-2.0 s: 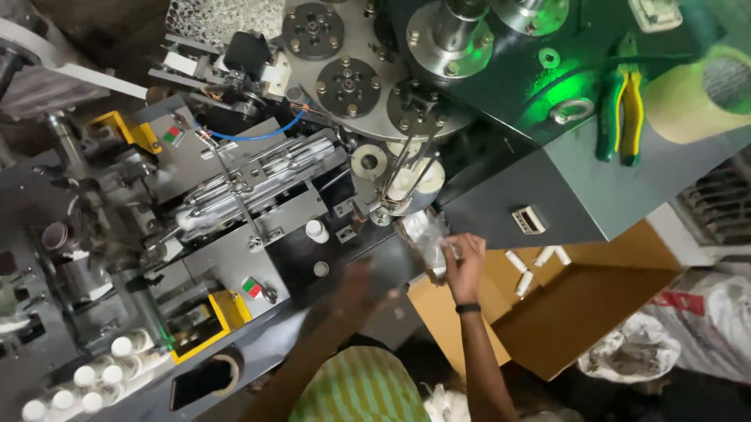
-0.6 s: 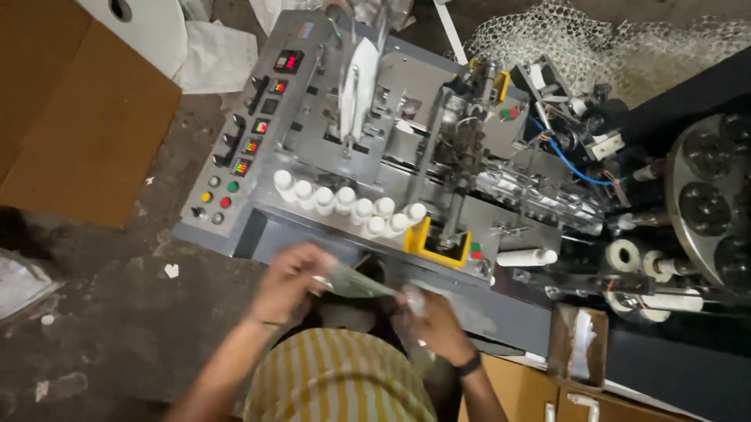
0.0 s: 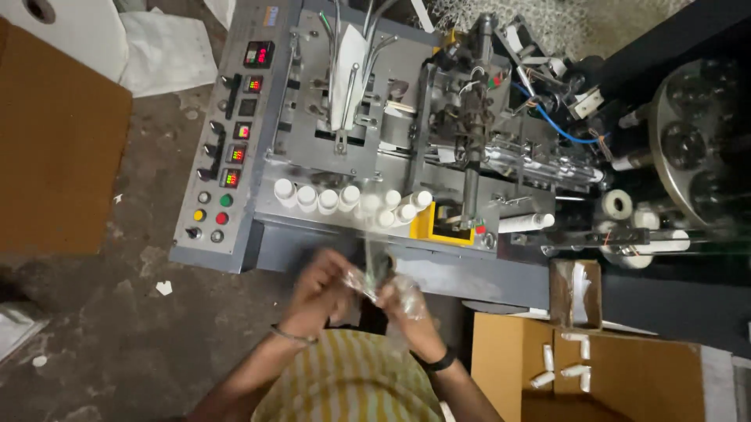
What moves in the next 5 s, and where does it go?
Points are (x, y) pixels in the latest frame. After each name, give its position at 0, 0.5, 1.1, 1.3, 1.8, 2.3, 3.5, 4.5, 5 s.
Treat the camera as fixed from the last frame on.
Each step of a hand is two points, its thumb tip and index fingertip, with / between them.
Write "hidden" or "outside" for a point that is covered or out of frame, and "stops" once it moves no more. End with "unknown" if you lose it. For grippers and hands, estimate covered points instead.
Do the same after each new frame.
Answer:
clear plastic sleeve: (381, 279) (389, 227) (363, 267) (389, 301) (428, 301) (511, 344) hidden hidden hidden
stack of white paper cups: (386, 220) (385, 222) (359, 263) (382, 302) (402, 319) (468, 338) hidden hidden hidden
clear plastic sleeve: hidden hidden hidden hidden hidden hidden (388, 278) (401, 213) (372, 281)
stack of white paper cups: (404, 216) (404, 216) (404, 216) (404, 216) (404, 216) (404, 216) (404, 216) (403, 214) (371, 280)
left hand: (352, 283)/(350, 283) (378, 248)/(387, 234) (347, 273)/(348, 261) (342, 285)/(340, 275) (409, 288)/(415, 271) (495, 335)/(492, 330) (386, 296)/(388, 298) (393, 231)/(396, 216) (367, 262)/(365, 251)
right hand: (388, 302)/(374, 301) (409, 244)/(404, 221) (365, 281)/(364, 264) (341, 309)/(324, 299) (435, 298)/(452, 268) (523, 363)/(540, 315) (397, 309)/(391, 302) (417, 236)/(419, 213) (377, 282)/(368, 275)

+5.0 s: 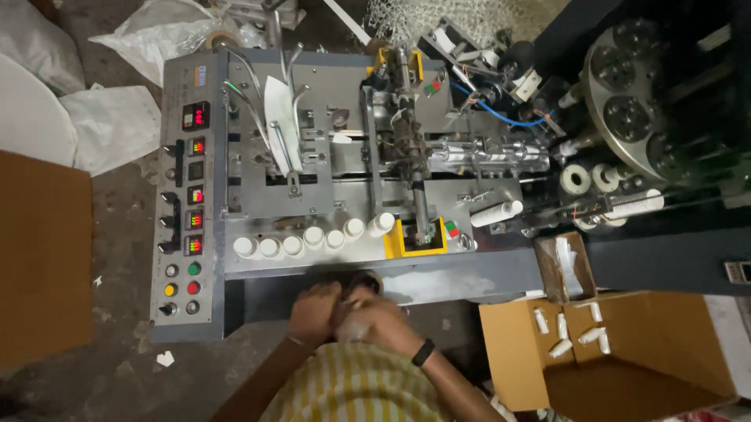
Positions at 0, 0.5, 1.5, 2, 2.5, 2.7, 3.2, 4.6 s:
clear plastic sleeve: (353, 322) (424, 332) hidden hidden hidden hidden hidden hidden
stack of white paper cups: (356, 319) (411, 355) hidden hidden hidden hidden hidden hidden
clear plastic sleeve: hidden hidden (464, 326) (416, 341) (360, 318) (334, 252) (330, 254) (518, 361)
stack of white paper cups: (334, 240) (334, 240) (334, 240) (334, 240) (334, 240) (334, 240) (332, 251) (507, 364)
left hand: (346, 303)/(342, 292) (418, 314)/(416, 298) (432, 311)/(433, 315) (399, 330)/(396, 337) (355, 327)/(352, 324) (333, 286)/(337, 271) (328, 284)/(330, 265) (504, 361)/(500, 351)
right hand: (356, 324)/(347, 320) (430, 315)/(427, 306) (507, 350)/(499, 341) (423, 345)/(416, 342) (375, 327)/(365, 318) (371, 268)/(351, 249) (339, 265)/(342, 242) (519, 379)/(518, 339)

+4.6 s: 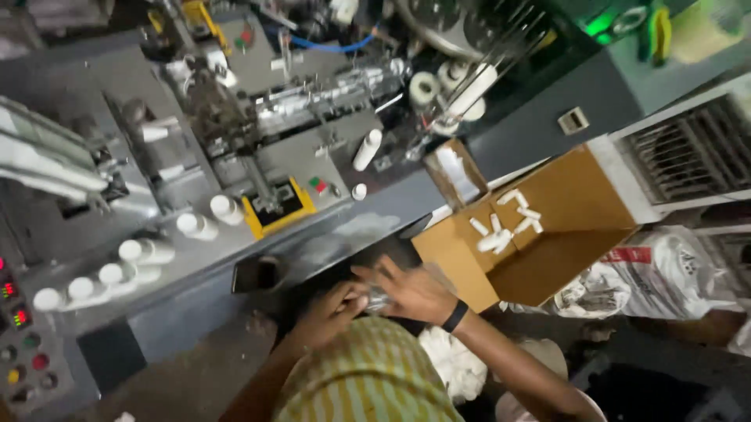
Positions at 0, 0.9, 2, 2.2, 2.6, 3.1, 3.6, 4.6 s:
clear plastic sleeve: hidden (214, 372) (176, 246) (174, 247) (168, 247) (166, 239) (185, 252) (158, 337)
stack of white paper cups: (196, 226) (196, 226) (196, 226) (196, 226) (196, 226) (191, 234) (204, 240) (209, 336)
left hand: (359, 304)/(360, 294) (169, 361)/(164, 373) (166, 267)/(166, 250) (165, 269)/(156, 252) (161, 272)/(154, 262) (167, 262)/(159, 257) (197, 291)/(187, 271) (173, 341)/(167, 311)
right hand: (380, 314)/(368, 277) (211, 376)/(209, 372) (199, 252)/(184, 229) (181, 261)/(186, 228) (180, 259)/(181, 232) (197, 249)/(186, 226) (197, 270)/(197, 236) (168, 334)/(150, 326)

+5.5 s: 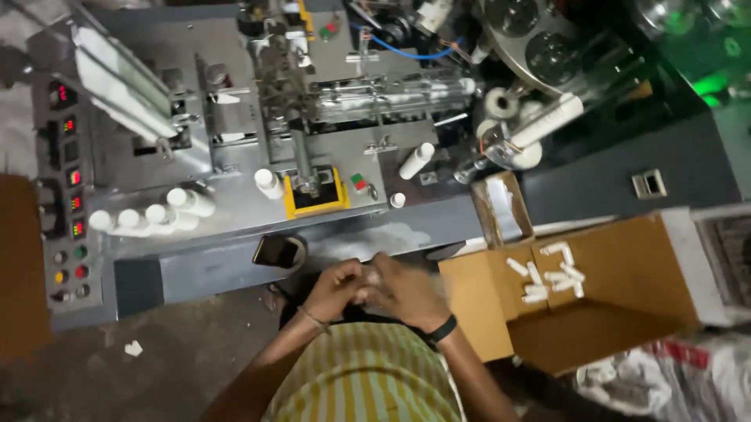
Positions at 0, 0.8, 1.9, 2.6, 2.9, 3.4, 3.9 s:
clear plastic sleeve: hidden (244, 252) (215, 252) (372, 260) (401, 280) hidden hidden
stack of white paper cups: (269, 184) (269, 184) (247, 243) (379, 265) (401, 285) hidden hidden
clear plastic sleeve: hidden hidden hidden hidden hidden (319, 264) (227, 279)
left hand: (365, 277)/(363, 280) (236, 258)/(245, 262) (220, 247)/(223, 230) (352, 261)/(355, 252) (397, 276)/(396, 271) (305, 261)/(293, 271) (233, 277)/(235, 277)
right hand: (364, 299)/(378, 266) (257, 282)/(252, 273) (169, 273)/(150, 264) (385, 278)/(382, 255) (398, 294)/(399, 251) (321, 263)/(325, 254) (227, 286)/(227, 278)

